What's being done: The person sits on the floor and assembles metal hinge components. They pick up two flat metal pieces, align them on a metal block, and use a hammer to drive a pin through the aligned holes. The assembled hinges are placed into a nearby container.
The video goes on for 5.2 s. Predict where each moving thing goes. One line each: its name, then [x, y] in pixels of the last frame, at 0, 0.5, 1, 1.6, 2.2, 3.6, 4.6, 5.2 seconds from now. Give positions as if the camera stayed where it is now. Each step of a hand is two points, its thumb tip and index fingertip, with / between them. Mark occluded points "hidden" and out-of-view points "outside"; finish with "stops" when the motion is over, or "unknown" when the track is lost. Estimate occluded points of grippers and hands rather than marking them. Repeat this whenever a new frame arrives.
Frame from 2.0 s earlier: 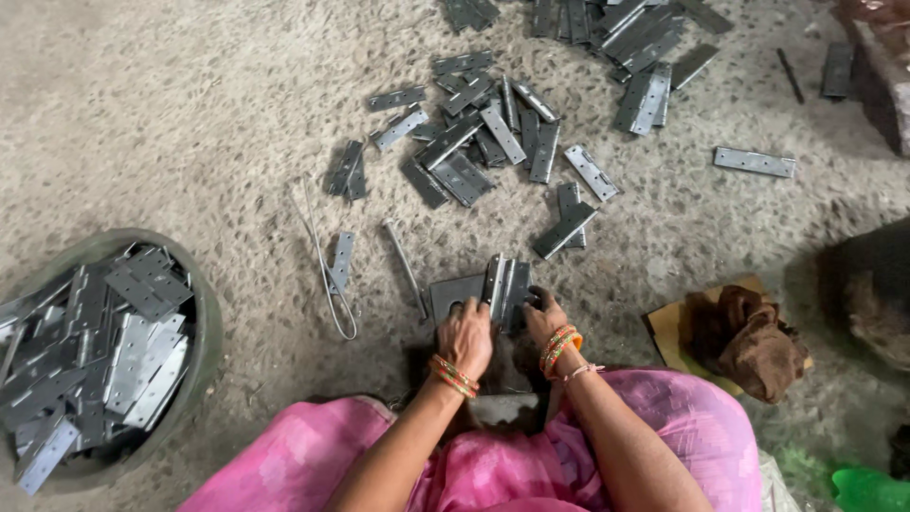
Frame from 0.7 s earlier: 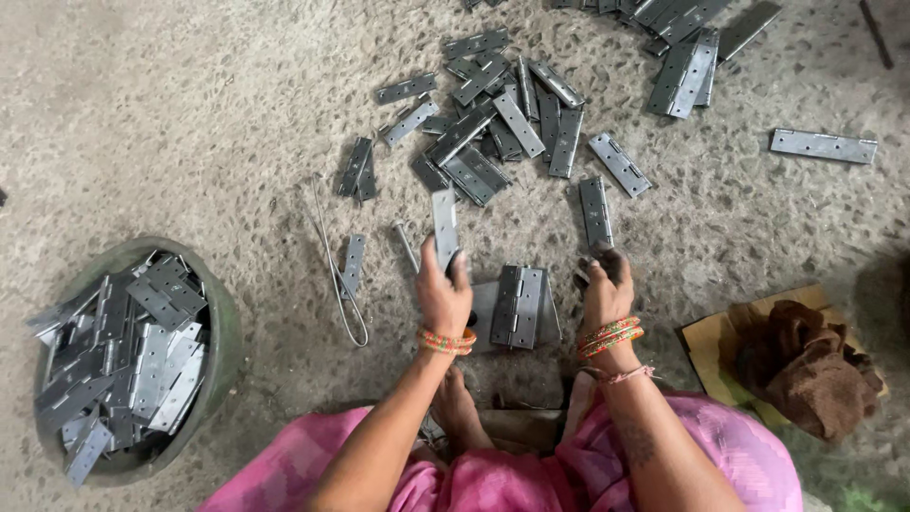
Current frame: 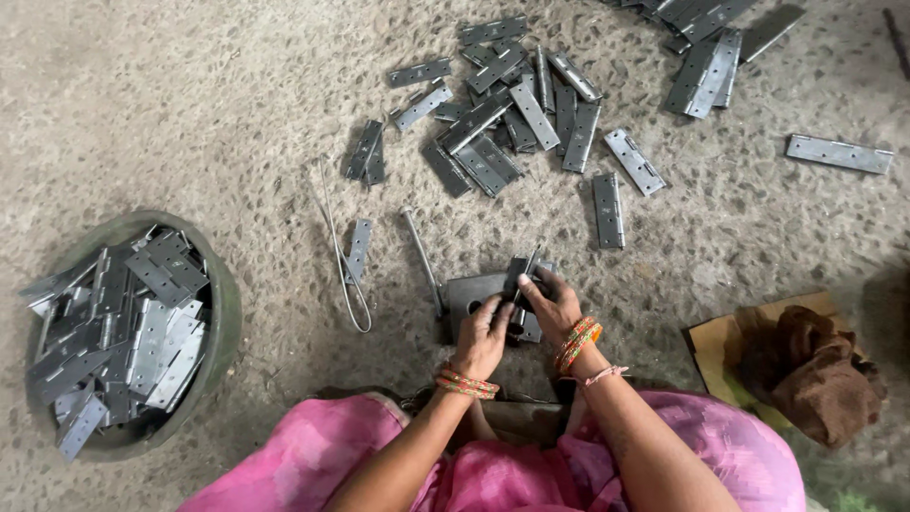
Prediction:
stack of steel hinges: [528, 302] [531, 291] [528, 290] [539, 299] [557, 289] [527, 298] [539, 287] [531, 304]
dark steel hinge: [609, 209] [609, 209] [609, 209] [609, 212] [620, 192] [456, 285] [524, 313] [521, 329]
left hand: [510, 307]/[513, 298] [517, 321]/[518, 293] [499, 299]/[499, 289] [509, 331]/[515, 306] [557, 322]/[540, 306] [463, 293]/[445, 273] [510, 326]/[507, 316] [509, 311]/[508, 306]
right hand: [525, 280]/[530, 271] [550, 277]/[544, 282] [552, 271]/[549, 269] [599, 243]/[611, 233] [609, 210]/[648, 188] [541, 288]/[544, 279] [522, 298]/[520, 292] [529, 292]/[540, 286]

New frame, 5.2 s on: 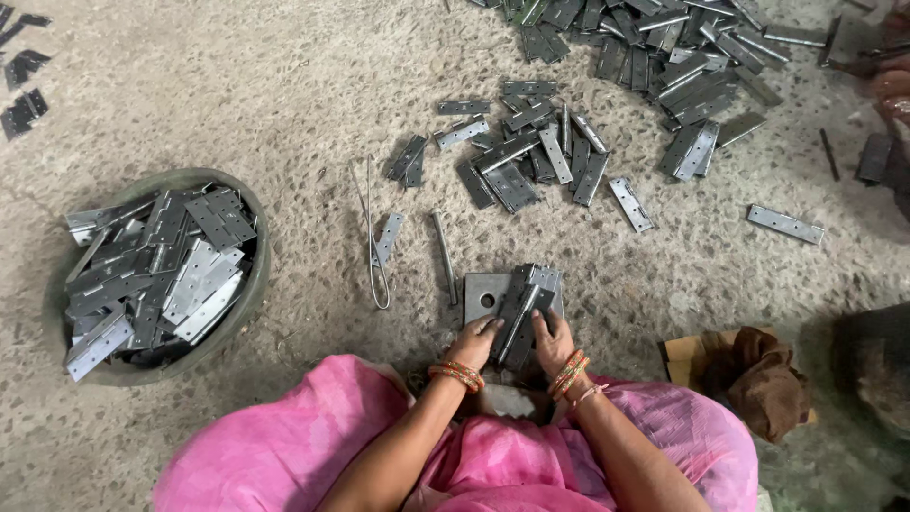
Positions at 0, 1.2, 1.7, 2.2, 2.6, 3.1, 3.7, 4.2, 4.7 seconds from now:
metal rod hammer with round head: [445, 256] [445, 256] [445, 256] [445, 256] [436, 249] [410, 262] [504, 286] [471, 266] [428, 253]
stack of steel hinges: [528, 310] [522, 308] [536, 301] [510, 306] stops
left hand: [505, 318]/[503, 315] [519, 319]/[505, 300] [522, 317]/[518, 291] [496, 310]/[499, 283] [439, 273]/[430, 261] [417, 271]/[409, 281] [474, 314]/[471, 301] [460, 304]/[461, 277] [442, 310]/[444, 287]
right hand: [528, 299]/[535, 299] [526, 281]/[542, 304] [525, 285]/[554, 286] [489, 312]/[513, 269] [492, 315]/[499, 290] [488, 306]/[499, 285] [490, 304]/[502, 282] [488, 308]/[498, 287] [490, 308]/[497, 289]

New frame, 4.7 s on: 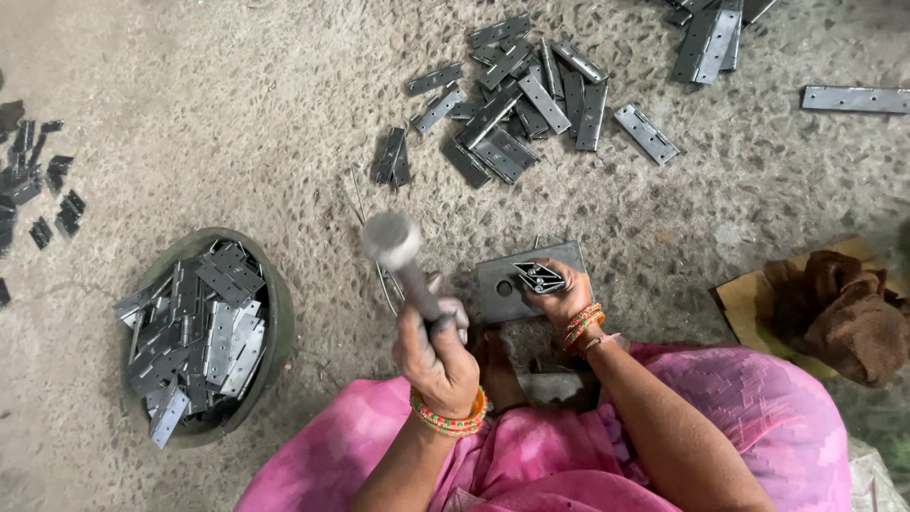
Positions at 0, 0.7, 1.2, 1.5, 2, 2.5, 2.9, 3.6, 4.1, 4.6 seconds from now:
metal rod hammer with round head: [411, 276] [426, 320] [466, 254] [542, 287] [527, 245] [453, 269] [459, 265] [471, 303] stops
stack of steel hinges: [540, 277] [545, 273] [552, 270] [553, 269] [555, 268] [590, 244] [596, 234] [592, 259] [356, 198] hidden
left hand: [452, 320]/[449, 294] [465, 330]/[459, 302] [482, 314]/[475, 288] [526, 321]/[519, 298] [506, 295]/[497, 273] [465, 282]/[462, 283] [508, 266]/[486, 256] [593, 294]/[584, 280] [353, 199]/[365, 204] [250, 149]/[252, 153]
right hand: [519, 287]/[522, 265] [525, 280]/[529, 260] [529, 276]/[534, 256] [529, 277]/[533, 258] [530, 276]/[536, 255] [570, 237]/[596, 232] [574, 204]/[593, 204] [581, 221]/[587, 229] [594, 217]/[583, 239] [622, 224]/[598, 232]

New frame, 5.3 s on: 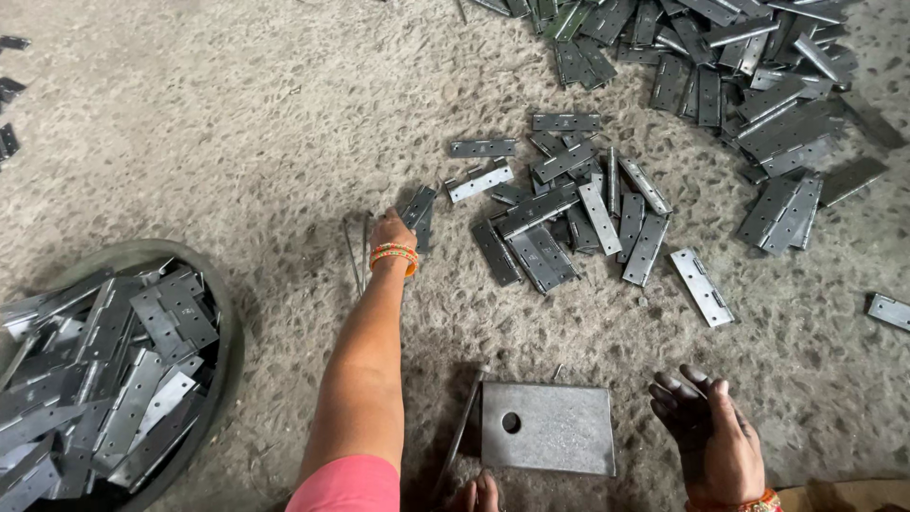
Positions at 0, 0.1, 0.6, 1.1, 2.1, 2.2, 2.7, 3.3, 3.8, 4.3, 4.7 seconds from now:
small dark hinge: [415, 208] [418, 208] [425, 295] [487, 317] [624, 388] [629, 392] [625, 406] [614, 398] [634, 402] [645, 397] [640, 384]
small pale blue-grey hinge: [385, 331] [385, 331] [385, 331] [385, 331] [418, 326] [417, 340] hidden hidden hidden hidden hidden
small shiny silver hinge: [479, 181] [479, 181] [479, 181] [479, 181] [479, 181] [479, 181] [486, 175] [493, 271] [665, 388] [683, 388] [679, 390]
long dark steel hinge: [536, 210] [536, 210] [536, 210] [536, 210] [536, 210] [536, 210] [536, 210] [536, 210] [538, 206] [521, 246] [460, 331]
left hand: [414, 228]/[391, 212] [417, 232]/[395, 213] [416, 289]/[435, 301] [480, 327]/[485, 334] [409, 319]/[410, 292] [424, 310]/[421, 290] [461, 182]/[459, 176] [487, 297]/[478, 273] [521, 235]/[504, 207] [498, 279]/[493, 244] [436, 342]/[436, 323]
right hand: [725, 383]/[685, 371] [720, 382]/[681, 371] [699, 375]/[663, 363] [646, 373]/[620, 362] [627, 380]/[621, 374] [631, 384]/[625, 377] [629, 401]/[624, 395] [619, 386]/[610, 383] [656, 382]/[642, 378] [646, 377]/[648, 374] [640, 365]/[642, 363]

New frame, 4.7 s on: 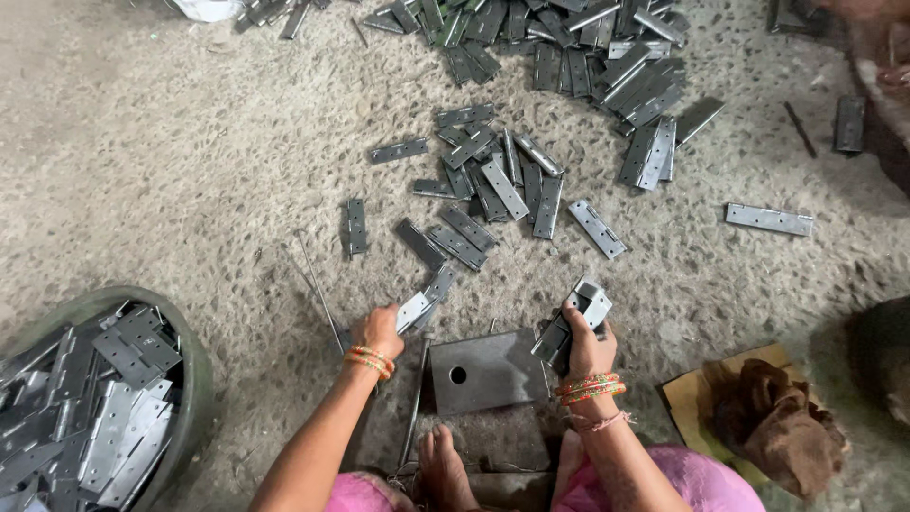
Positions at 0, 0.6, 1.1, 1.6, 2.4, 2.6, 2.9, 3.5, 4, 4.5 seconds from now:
small dark hinge: [572, 321] [608, 357] outside outside hidden hidden hidden hidden hidden hidden
long dark steel hinge: [411, 311] [413, 314] [428, 312] [435, 326] [458, 330] [500, 348] [514, 355] [522, 364] [517, 362] [537, 346]
grey steel hinge: [438, 287] [438, 287] [438, 287] [438, 287] [438, 287] [438, 287] [438, 287] [436, 287] [444, 271] [442, 311]
left hand: [399, 332]/[396, 315] [413, 332]/[394, 312] [437, 317]/[422, 301] [439, 330]/[423, 312] [467, 344]/[453, 322] [496, 338]/[483, 321] [511, 354]/[501, 347] [447, 291]/[436, 280] [454, 280]/[453, 275] [453, 337]/[440, 320]
right hand: [570, 306]/[574, 305] [618, 343]/[616, 337] outside outside [521, 321]/[526, 316] [507, 316]/[508, 321] [526, 331]/[525, 332] [523, 348]/[529, 343] [516, 351]/[519, 343] [537, 323]/[537, 319]

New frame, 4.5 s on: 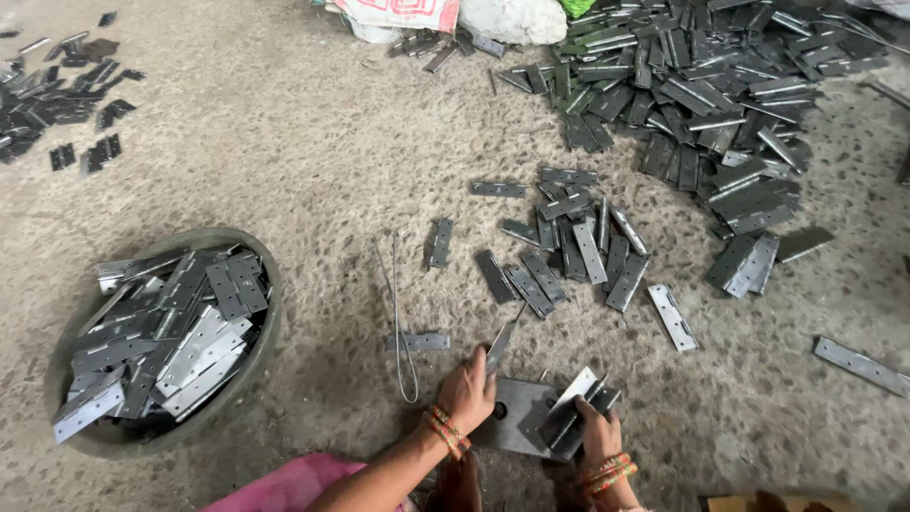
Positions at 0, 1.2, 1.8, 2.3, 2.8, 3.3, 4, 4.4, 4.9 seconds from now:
long dark steel hinge: [576, 412] [528, 417] [520, 417] [514, 419] [546, 419] [543, 421] [544, 411] stops
grey steel hinge: [499, 346] [530, 408] [534, 406] [521, 408] hidden hidden hidden hidden hidden
dark steel hinge: [495, 276] [495, 276] [495, 276] [495, 276] [495, 276] [482, 271] [470, 332] [468, 397] [530, 403]
left hand: [491, 376]/[483, 355] [499, 421]/[501, 413] [487, 427]/[490, 411] [485, 403]/[483, 397] [494, 356]/[485, 358] [493, 287]/[465, 280] [460, 338]/[459, 335] [436, 422]/[443, 384] [512, 424]/[494, 402]
right hand: [577, 391]/[577, 387] [514, 406]/[528, 402] [517, 410]/[527, 401] [531, 401]/[528, 396] [542, 398]/[550, 392] [541, 401]/[546, 398] [539, 388]/[547, 379] [535, 385]/[549, 376] [521, 392]/[539, 387]

